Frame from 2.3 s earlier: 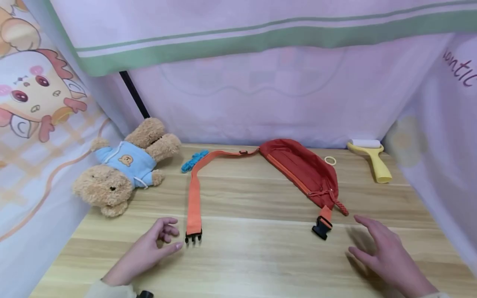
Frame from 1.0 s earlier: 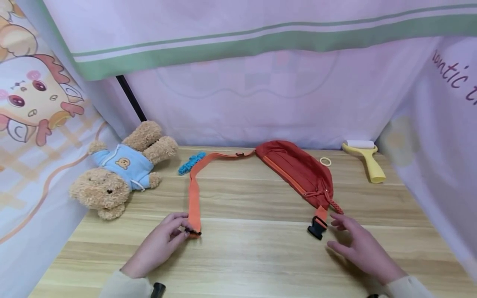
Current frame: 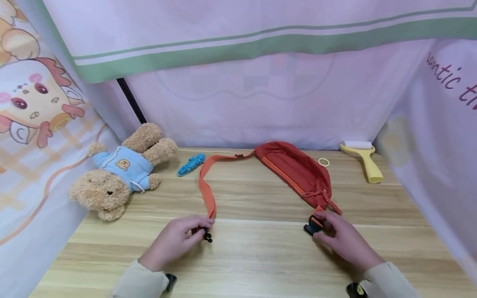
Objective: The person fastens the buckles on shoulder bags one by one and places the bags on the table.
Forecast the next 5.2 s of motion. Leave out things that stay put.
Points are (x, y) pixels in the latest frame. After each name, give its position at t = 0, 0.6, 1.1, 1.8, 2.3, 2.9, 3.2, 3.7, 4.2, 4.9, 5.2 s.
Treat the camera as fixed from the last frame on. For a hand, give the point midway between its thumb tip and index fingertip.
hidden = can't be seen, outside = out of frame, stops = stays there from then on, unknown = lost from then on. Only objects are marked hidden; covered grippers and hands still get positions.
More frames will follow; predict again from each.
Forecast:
red shoulder bag with orange strap: (296, 171) (296, 172) (295, 172) (294, 172) (291, 172) (289, 172) (289, 173) (288, 174) (286, 176) stops
left hand: (206, 228) (217, 226) (223, 226) (225, 228) (230, 224) (233, 226) (235, 228) (239, 227) (242, 227) stops
right hand: (308, 222) (311, 222) (306, 219) (305, 218) (299, 220) (295, 222) (293, 223) (289, 224) (282, 226) (272, 228) (270, 228)

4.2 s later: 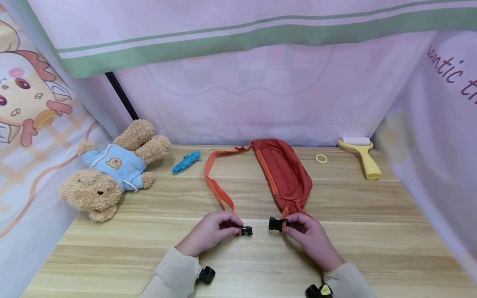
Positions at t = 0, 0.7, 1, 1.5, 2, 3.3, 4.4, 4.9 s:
right hand: (279, 225) (268, 227) (267, 228) (264, 228) stops

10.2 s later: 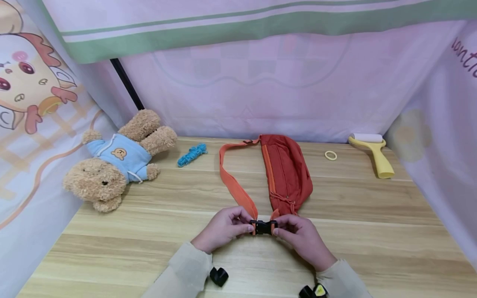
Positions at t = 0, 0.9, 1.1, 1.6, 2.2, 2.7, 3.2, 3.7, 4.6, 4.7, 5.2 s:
right hand: (268, 227) (268, 228) (268, 228) (268, 228) (268, 228) (268, 232) (268, 234) (268, 235) (274, 232) (276, 232) (282, 233)

